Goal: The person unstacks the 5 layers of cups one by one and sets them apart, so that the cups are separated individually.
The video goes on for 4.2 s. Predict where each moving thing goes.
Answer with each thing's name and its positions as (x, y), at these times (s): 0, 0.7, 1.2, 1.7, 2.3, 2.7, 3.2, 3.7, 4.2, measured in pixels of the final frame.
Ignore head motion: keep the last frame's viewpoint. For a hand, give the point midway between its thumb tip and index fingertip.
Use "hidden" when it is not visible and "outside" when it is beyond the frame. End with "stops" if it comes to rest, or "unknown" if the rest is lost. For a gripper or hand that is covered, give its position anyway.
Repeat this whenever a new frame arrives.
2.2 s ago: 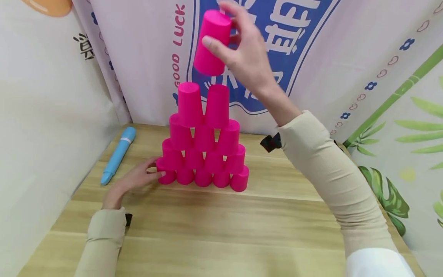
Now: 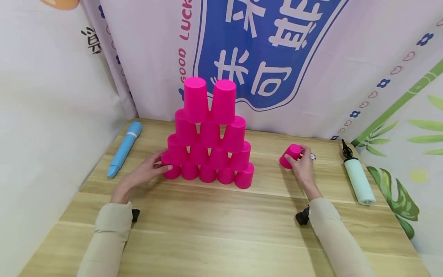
pink plastic cup: (224, 102) (224, 102) (222, 102) (223, 102) (235, 98) (276, 100) (305, 139) (314, 159) (310, 164)
right hand: (287, 151) (257, 90) (220, 90) (217, 96) (230, 93) (272, 96) (302, 133) (310, 154) (307, 158)

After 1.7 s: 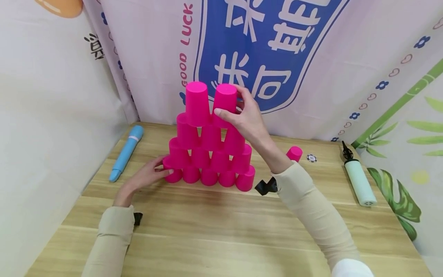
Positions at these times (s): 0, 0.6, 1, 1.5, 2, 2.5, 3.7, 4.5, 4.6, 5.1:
pink plastic cup: (224, 105) (236, 101) (277, 103) (306, 141) (315, 161) (311, 165) (306, 163) stops
right hand: (218, 99) (230, 96) (272, 98) (302, 135) (310, 156) (307, 160) (306, 149) (208, 80) (201, 82) (186, 94)

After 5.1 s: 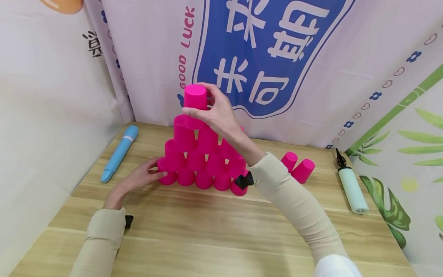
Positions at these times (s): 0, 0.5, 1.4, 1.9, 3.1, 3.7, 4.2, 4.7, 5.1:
pink plastic cup: (195, 105) (199, 102) (267, 106) (291, 124) (327, 162) (328, 167) (324, 172) stops
right hand: (185, 97) (190, 96) (260, 99) (284, 117) (324, 153) (324, 159) (320, 164) stops

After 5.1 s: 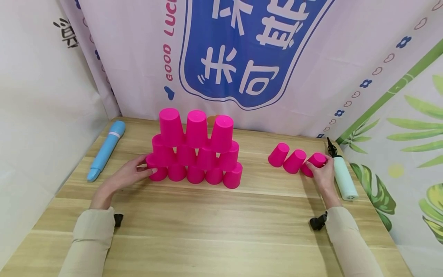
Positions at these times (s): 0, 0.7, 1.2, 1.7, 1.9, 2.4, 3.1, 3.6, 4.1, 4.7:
pink plastic cup: (221, 134) (221, 134) (221, 134) (221, 134) (221, 134) (231, 130) (274, 145) (274, 162) (273, 165) (268, 169)
right hand: (311, 158) (320, 140) (254, 121) (219, 123) (216, 125) (227, 121) (272, 137) (273, 153) (271, 157) (272, 150)

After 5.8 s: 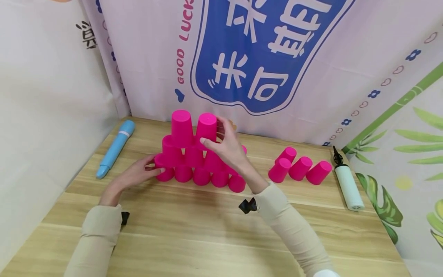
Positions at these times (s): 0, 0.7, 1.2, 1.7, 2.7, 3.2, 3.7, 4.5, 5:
pink plastic cup: (206, 132) (213, 130) (240, 130) (263, 137) (301, 158) (308, 166) (304, 173) (299, 177) (299, 179)
right hand: (202, 128) (209, 129) (235, 129) (258, 135) (295, 155) (303, 163) (300, 170) (297, 174) (296, 176)

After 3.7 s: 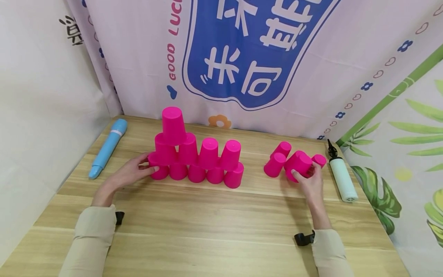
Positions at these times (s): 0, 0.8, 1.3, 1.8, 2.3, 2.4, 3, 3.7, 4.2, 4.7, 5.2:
pink plastic cup: (298, 168) (294, 172) (293, 174) stops
pink plastic cup: (174, 126) (174, 126) (174, 126) (174, 126) (174, 126) (174, 126) (173, 126) (174, 126) (194, 124) (214, 127) (230, 130)
right hand: (295, 165) (292, 169) (291, 171) (295, 157) (238, 129) (220, 126) (168, 118) (165, 123) (184, 120) (205, 122) (222, 126)

